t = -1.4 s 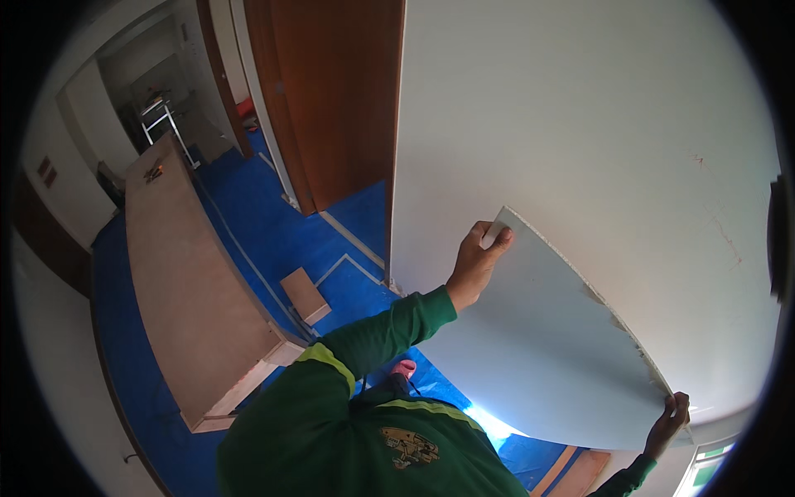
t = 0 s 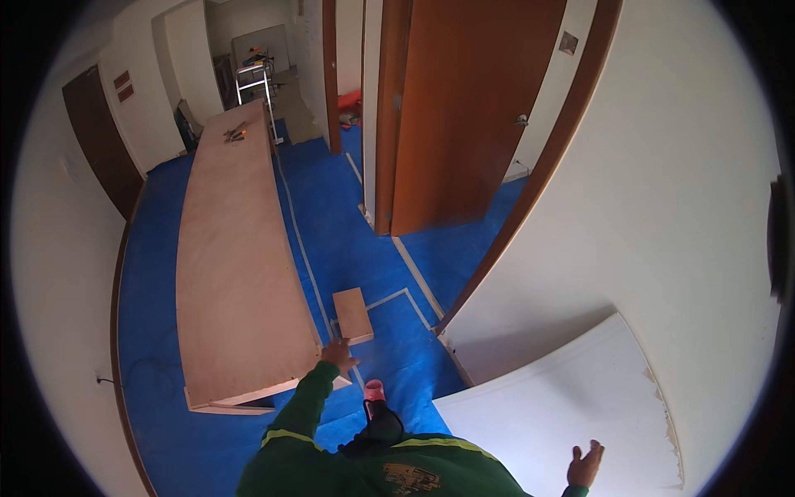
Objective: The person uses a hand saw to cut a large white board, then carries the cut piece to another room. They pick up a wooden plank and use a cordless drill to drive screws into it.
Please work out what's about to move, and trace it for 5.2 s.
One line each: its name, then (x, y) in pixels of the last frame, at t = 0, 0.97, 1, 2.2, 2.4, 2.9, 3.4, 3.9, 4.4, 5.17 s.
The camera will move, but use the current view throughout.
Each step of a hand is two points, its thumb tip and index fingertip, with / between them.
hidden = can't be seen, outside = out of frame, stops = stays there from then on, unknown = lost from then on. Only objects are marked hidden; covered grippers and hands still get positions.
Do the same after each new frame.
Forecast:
left hand: (359, 362)/(345, 340) (300, 315)/(269, 305) (302, 312)/(271, 302) (274, 286)/(261, 289) (260, 256)/(256, 261) (261, 202)/(260, 202) (276, 166)/(276, 169) (261, 115)/(263, 113) (264, 113)/(258, 112) (255, 126)/(244, 124)
right hand: (574, 447)/(593, 437) (429, 317)/(434, 313) (428, 311)/(432, 308) (392, 229)/(396, 231) (353, 185)/(351, 190) (336, 177)/(343, 181) (351, 168)/(354, 168) (337, 148)/(341, 151) (335, 139)/(338, 143) (295, 96)/(298, 103)

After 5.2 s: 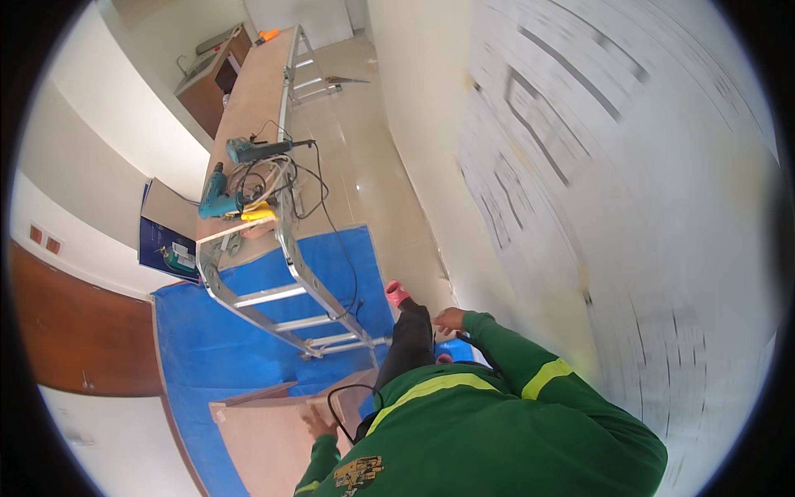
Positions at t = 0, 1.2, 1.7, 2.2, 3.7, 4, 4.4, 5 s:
right hand: (429, 321)/(434, 324) (400, 170)/(402, 170) (378, 130)/(382, 134) (381, 105)/(387, 111) (338, 74)/(346, 76) (343, 75)/(349, 76) (360, 62)/(367, 64) (383, 60)/(388, 64)

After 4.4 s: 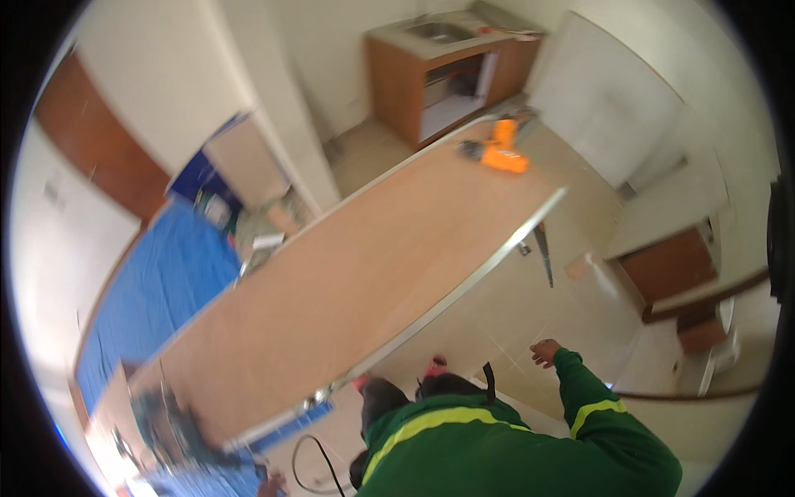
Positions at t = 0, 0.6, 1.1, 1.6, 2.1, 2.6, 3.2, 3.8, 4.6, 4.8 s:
long wooden plank with short end piece: hidden (528, 133) (528, 133) (528, 133) (528, 133) (528, 133) (528, 133) (431, 147) (468, 76) (491, 59)
left hand: (267, 461)/(268, 455) (436, 278)/(432, 232) (523, 189)/(508, 162) (514, 187)/(488, 167) (524, 191)/(490, 175) (523, 183)/(490, 191) (532, 223)/(519, 262) unknown
right hand: (531, 350)/(533, 354) (551, 368)/(547, 374) (583, 384)/(578, 390) (618, 283)/(612, 288) (599, 206)/(596, 209) (552, 166)/(549, 168) (493, 163)/(478, 152) (466, 172)/(445, 160) (467, 133)/(456, 143) (462, 121)/(458, 133)

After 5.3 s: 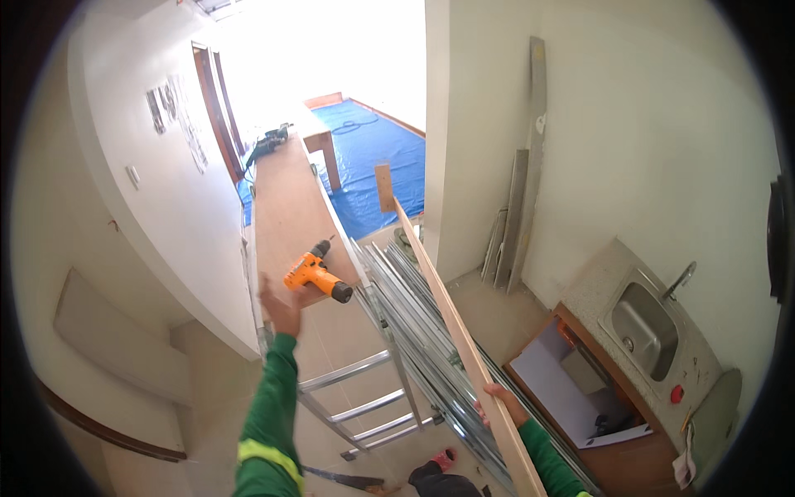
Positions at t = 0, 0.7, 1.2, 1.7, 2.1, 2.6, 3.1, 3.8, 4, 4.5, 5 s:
long wooden plank with short end piece: (478, 370) outside outside (656, 381) (598, 370) (240, 444) (182, 457) (264, 453) (260, 468) outside outside
left hand: (308, 296)/(271, 282) outside (585, 494)/(599, 481) (642, 416)/(622, 373) (591, 479)/(598, 425) unknown
right hand: (486, 386)/(478, 392) outside unknown

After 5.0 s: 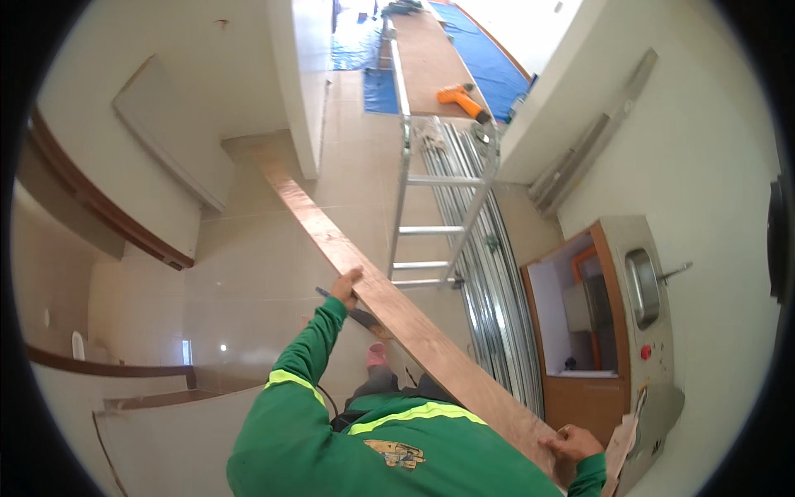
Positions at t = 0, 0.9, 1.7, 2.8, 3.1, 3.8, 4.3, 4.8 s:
long wooden plank with short end piece: (400, 317) (459, 332) (428, 313) (423, 252) (427, 262) (444, 316) (507, 367) (516, 365)
orange cordless drill: (460, 98) (460, 98) (460, 98) (456, 99) (564, 126) (664, 461) (608, 465) (603, 467)
left hand: (360, 267)/(364, 267) (527, 392)/(544, 373) (504, 341)/(495, 326) (535, 318)/(506, 322) (530, 324)/(504, 318) (526, 375)/(511, 368) (558, 393)/(534, 390) (577, 404)/(551, 396)
right hand: (540, 442)/(560, 438) (481, 344)/(489, 338) (494, 349)/(501, 355) (462, 123)/(469, 111) (556, 162)/(548, 155) (652, 468)/(656, 450) (584, 470)/(583, 465) (579, 473)/(579, 465)

